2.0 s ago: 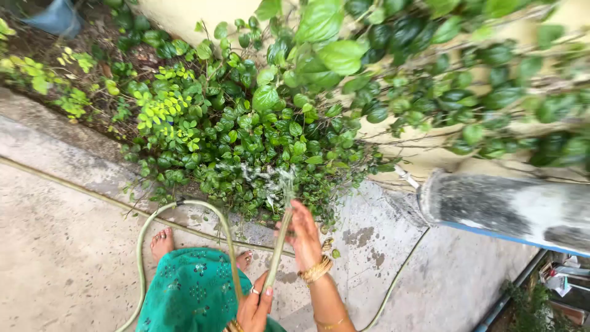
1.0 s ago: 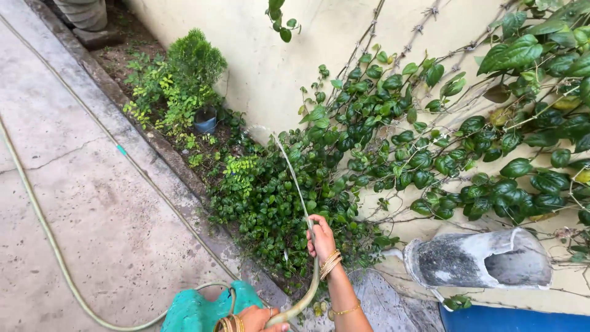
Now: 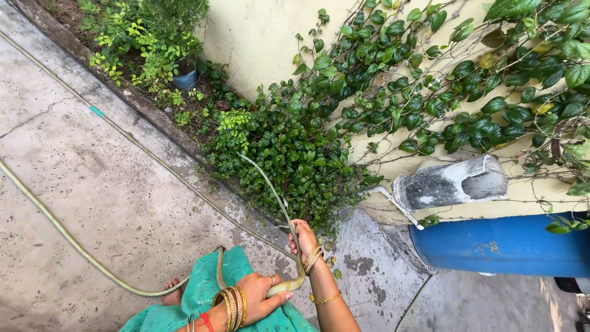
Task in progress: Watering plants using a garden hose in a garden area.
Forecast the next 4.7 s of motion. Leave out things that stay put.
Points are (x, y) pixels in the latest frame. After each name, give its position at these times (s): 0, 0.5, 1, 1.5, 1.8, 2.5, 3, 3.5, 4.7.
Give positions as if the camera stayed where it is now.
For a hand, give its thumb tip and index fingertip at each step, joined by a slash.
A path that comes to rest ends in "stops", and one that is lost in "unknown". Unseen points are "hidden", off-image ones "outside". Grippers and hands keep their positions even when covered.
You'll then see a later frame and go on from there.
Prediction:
pale green garden hose: (301, 278) (319, 277) (347, 293) (352, 293) (350, 292) (328, 291) (281, 260) (284, 260) (314, 265)
left hand: (289, 297)/(276, 294) (310, 298)/(298, 294) (342, 322)/(330, 312) (353, 324)/(339, 316) (355, 323)/(341, 316) (328, 316)/(316, 313) (255, 271)/(253, 265) (262, 274)/(257, 268) (311, 291)/(292, 286)
right hand: (296, 230)/(292, 223) (305, 225)/(300, 220) (327, 232)/(320, 226) (324, 233)/(318, 229) (323, 231)/(318, 229) (312, 230)/(307, 228) (288, 209)/(285, 210) (286, 210)/(283, 210) (307, 211)/(303, 212)

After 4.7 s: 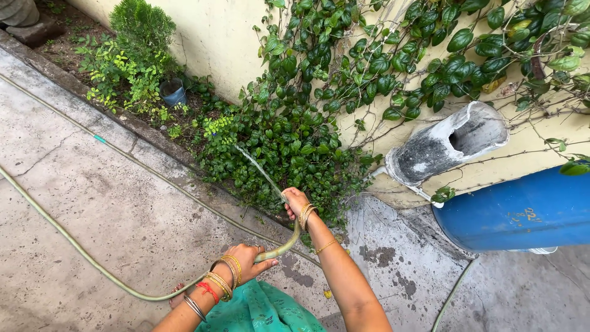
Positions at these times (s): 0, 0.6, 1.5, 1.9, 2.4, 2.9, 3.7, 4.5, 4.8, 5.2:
pale green garden hose: (290, 243) (291, 228) (283, 227) (280, 222) (283, 225) (286, 233) stops
left hand: (275, 263)/(261, 262) (286, 244)/(276, 240) (286, 241)/(278, 241) (282, 234)/(275, 235) (284, 237)/(277, 239) (286, 245)/(277, 245) stops
right hand: (286, 193)/(282, 194) (285, 185)/(283, 186) (261, 181)/(259, 183) (265, 173)/(264, 173) (274, 175)/(272, 176) (275, 189)/(274, 191) (276, 191)/(275, 194) (275, 193)/(274, 195) (275, 192)/(274, 195) (269, 194)/(268, 197)

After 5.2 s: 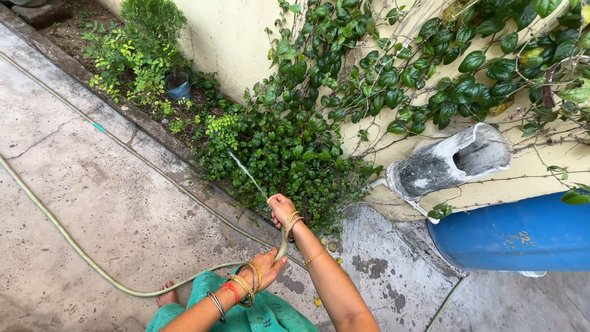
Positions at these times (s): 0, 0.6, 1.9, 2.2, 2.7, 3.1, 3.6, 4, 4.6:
pale green garden hose: (284, 244) (282, 244) (289, 247) (291, 248) (287, 246) (282, 244) (282, 247) (292, 251) (298, 253)
left hand: (285, 258)/(276, 257) (284, 258)/(274, 254) (289, 262)/(280, 261) (291, 264)/(282, 262) (288, 262)/(279, 258) (284, 260)/(275, 254) (284, 262)/(276, 259) (291, 266)/(283, 265) (294, 268)/(285, 267)
right hand: (270, 200)/(268, 203) (268, 199)/(266, 201) (278, 202)/(276, 204) (279, 204)/(277, 205) (272, 201)/(270, 204) (264, 198)/(263, 201) (266, 201)/(264, 204) (289, 205)/(287, 206) (306, 208)/(304, 210)

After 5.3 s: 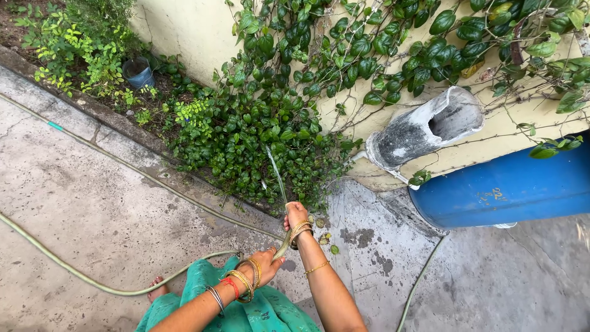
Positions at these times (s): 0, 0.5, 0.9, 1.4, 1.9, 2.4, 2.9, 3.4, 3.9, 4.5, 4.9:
pale green garden hose: (286, 243) (294, 250) (292, 251) (290, 251) (288, 238) (287, 233) (288, 224) (285, 221) (286, 226) stops
left hand: (283, 259)/(274, 257) (288, 266)/(280, 264) (287, 267)/(279, 263) (285, 267)/(278, 263) (284, 255)/(276, 250) (287, 249)/(278, 246) (288, 241)/(280, 238) (286, 238)/(277, 234) (286, 245)/(278, 244) (287, 246)/(279, 246) (288, 248)/(279, 248)
right hand: (290, 203)/(288, 205) (305, 212)/(303, 212) (299, 214)/(297, 215) (292, 215)/(289, 214) (297, 189)/(294, 189) (287, 178)/(284, 174) (286, 168)/(284, 161) (283, 166)/(280, 160) (282, 172)/(280, 168) (282, 174)/(279, 172) (283, 175)/(281, 174)

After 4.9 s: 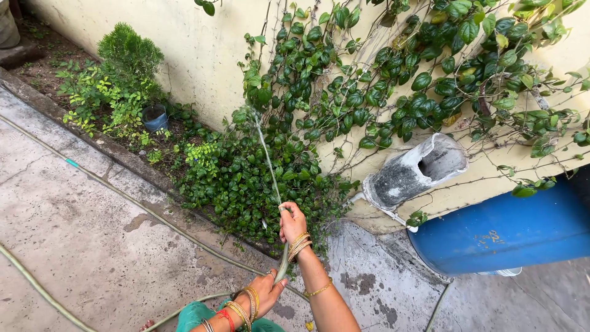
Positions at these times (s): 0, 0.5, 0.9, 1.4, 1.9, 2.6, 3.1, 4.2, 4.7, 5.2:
pale green garden hose: (284, 263) (284, 267) (281, 273) (279, 279) (278, 282) (272, 276) (268, 273) (282, 283) stops
left hand: (284, 281)/(275, 282) (283, 285)/(275, 283) (281, 289)/(272, 289) (280, 297)/(271, 297) (280, 298)/(271, 297) (276, 294)/(267, 293) (273, 289)/(264, 289) (284, 300)/(275, 299) stops
right hand: (282, 209)/(280, 208) (282, 214)/(279, 213) (278, 223)/(275, 223) (273, 238)/(270, 237) (269, 237)/(266, 236) (255, 231)/(252, 231) (248, 227)/(244, 228) (272, 237)/(269, 238) (274, 238)/(272, 238) (282, 238)/(279, 237)

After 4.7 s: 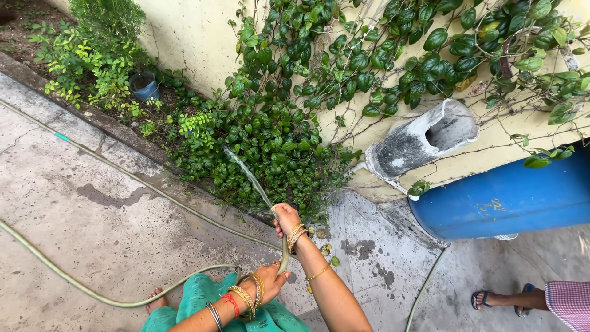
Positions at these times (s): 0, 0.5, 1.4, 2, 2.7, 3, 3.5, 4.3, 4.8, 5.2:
pale green garden hose: (285, 255) (289, 255) (294, 253) (294, 262) (292, 272) (288, 267) (280, 260) (278, 251) (277, 248) (266, 245)
left hand: (287, 273)/(279, 271) (289, 273)/(280, 271) (291, 273)/(281, 269) (293, 282)/(283, 277) (290, 290)/(280, 285) (287, 286)/(277, 282) (281, 279)/(272, 273) (279, 270)/(269, 266) (276, 270)/(267, 266) (269, 263)/(259, 262)
right hand: (275, 209)/(273, 209) (284, 208)/(280, 208) (303, 209)/(300, 207) (299, 219)/(296, 217) (302, 231)/(299, 229) (289, 224)/(287, 222) (272, 215)/(269, 213) (273, 203)/(269, 202) (271, 205)/(267, 204) (252, 201)/(249, 201)

